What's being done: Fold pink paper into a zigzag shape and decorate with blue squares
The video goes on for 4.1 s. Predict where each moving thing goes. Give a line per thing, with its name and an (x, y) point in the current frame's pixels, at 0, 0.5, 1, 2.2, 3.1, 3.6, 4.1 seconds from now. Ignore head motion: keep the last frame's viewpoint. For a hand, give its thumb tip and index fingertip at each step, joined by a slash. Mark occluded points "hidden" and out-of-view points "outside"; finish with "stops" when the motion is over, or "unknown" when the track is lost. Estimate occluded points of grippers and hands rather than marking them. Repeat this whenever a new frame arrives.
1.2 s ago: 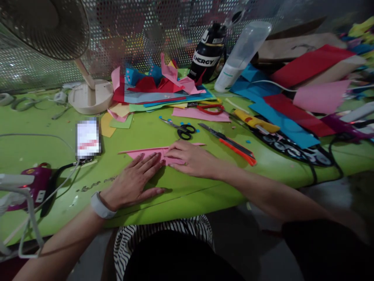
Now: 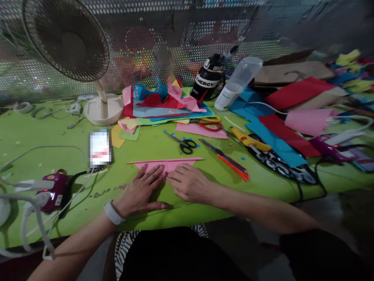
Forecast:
folded pink paper: (165, 166) (164, 169) (161, 170) (164, 169) (168, 168) (166, 157) (164, 158)
left hand: (168, 209)/(168, 173) (158, 209)/(157, 174) (160, 212)/(157, 174) (160, 195)/(159, 165) (175, 182)/(168, 160) (148, 151)/(143, 144) (141, 145)/(148, 150)
right hand: (172, 187)/(169, 181) (172, 182)/(168, 180) (156, 179)/(165, 184) (177, 161)/(178, 161) (172, 173)/(171, 161) (173, 162)/(171, 152) (175, 165)/(168, 154)

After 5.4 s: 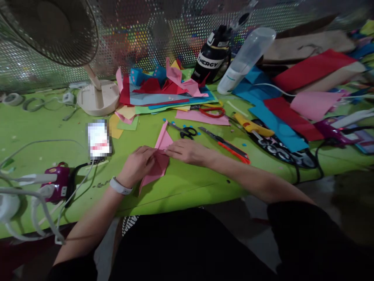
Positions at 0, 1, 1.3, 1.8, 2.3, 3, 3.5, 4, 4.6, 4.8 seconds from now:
folded pink paper: (158, 156) (160, 155) (160, 154) (161, 154) (163, 148) (163, 147) stops
left hand: (155, 158)/(160, 153) (156, 157)/(160, 151) (156, 157)/(160, 152) (157, 156)/(161, 149) (164, 162)/(163, 155) (164, 163)/(162, 155) (163, 163)/(162, 156) (164, 162)/(162, 155) stops
right hand: (173, 152)/(162, 156) (163, 151)/(168, 152) (164, 147)/(170, 151) (165, 145)/(169, 148) (165, 146)/(169, 148) (170, 145)/(168, 145) (170, 159)/(168, 149) stops

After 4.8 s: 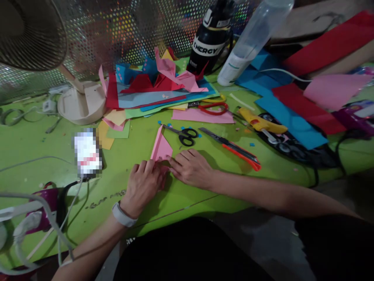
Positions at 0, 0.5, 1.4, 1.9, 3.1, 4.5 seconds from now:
folded pink paper: (161, 155) (160, 155) (160, 157) (157, 166) stops
left hand: (162, 172)/(160, 166) (163, 171)/(156, 171) (165, 173)/(159, 167) (156, 160)/(154, 153) (152, 161)/(150, 148) (157, 183)/(159, 176)
right hand: (170, 169)/(167, 159) (165, 159)/(170, 161) (165, 163)/(169, 158) (165, 165)/(169, 160) (165, 163)/(170, 160) (164, 170)/(165, 158)

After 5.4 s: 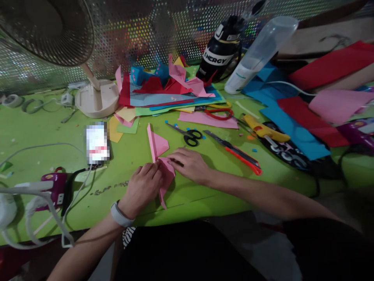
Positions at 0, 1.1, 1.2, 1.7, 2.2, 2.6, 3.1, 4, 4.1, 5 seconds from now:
left hand: (160, 177)/(161, 172) (159, 176)/(162, 169) (160, 176)/(162, 170) (159, 177)/(162, 171) (159, 176)/(162, 170) (158, 177)/(162, 170) (158, 176)/(162, 169) (161, 175)/(163, 165) (163, 175)/(162, 167) (168, 176)/(163, 168)
right hand: (169, 161)/(166, 160) (170, 169)/(167, 164) (170, 166)/(167, 162) (169, 163)/(171, 160) (172, 162)/(171, 164) (173, 163)/(166, 163) (172, 167)/(168, 167) (170, 166)/(171, 168) (170, 166)/(171, 168) (173, 167)/(166, 158)

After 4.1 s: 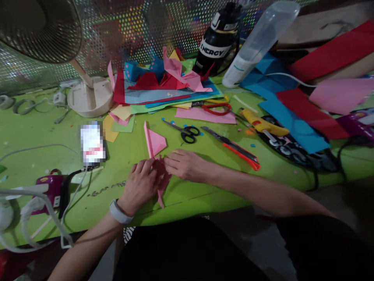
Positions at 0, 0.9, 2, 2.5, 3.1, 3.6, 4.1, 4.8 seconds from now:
left hand: (160, 174)/(160, 166) (165, 175)/(160, 167) (167, 181)/(164, 170) (167, 182)/(163, 173) (167, 182)/(159, 178) (166, 182)/(162, 172) (155, 180)/(161, 172) (146, 171)/(143, 169)
right hand: (167, 165)/(168, 167) (170, 166)/(163, 157) (176, 173)/(164, 163) (172, 171)/(161, 162) (164, 170)/(158, 161) (177, 171)/(165, 163) (181, 162)/(173, 152) (167, 146)/(164, 149)

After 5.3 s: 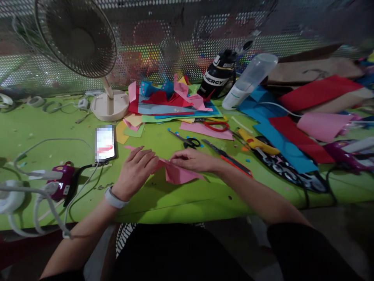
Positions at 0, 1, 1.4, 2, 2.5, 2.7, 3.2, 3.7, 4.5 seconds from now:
folded pink paper: (167, 167) (160, 152) (159, 151) (156, 153) (162, 155) (163, 155) (161, 150) stops
left hand: (152, 163)/(159, 159) (164, 146)/(163, 146) (166, 148)/(164, 148) (160, 147)/(160, 152) (167, 169)/(166, 151) (170, 177)/(168, 156) (170, 178)/(169, 155) (166, 172)/(168, 159) (165, 174)/(171, 164)
right hand: (169, 163)/(170, 166) (166, 166)/(171, 169) (166, 167)/(167, 172) (174, 168)/(165, 169) (179, 173)/(169, 171) (180, 175)/(171, 174) (168, 159)/(172, 160) (169, 157)/(171, 160) (171, 158)/(172, 158)

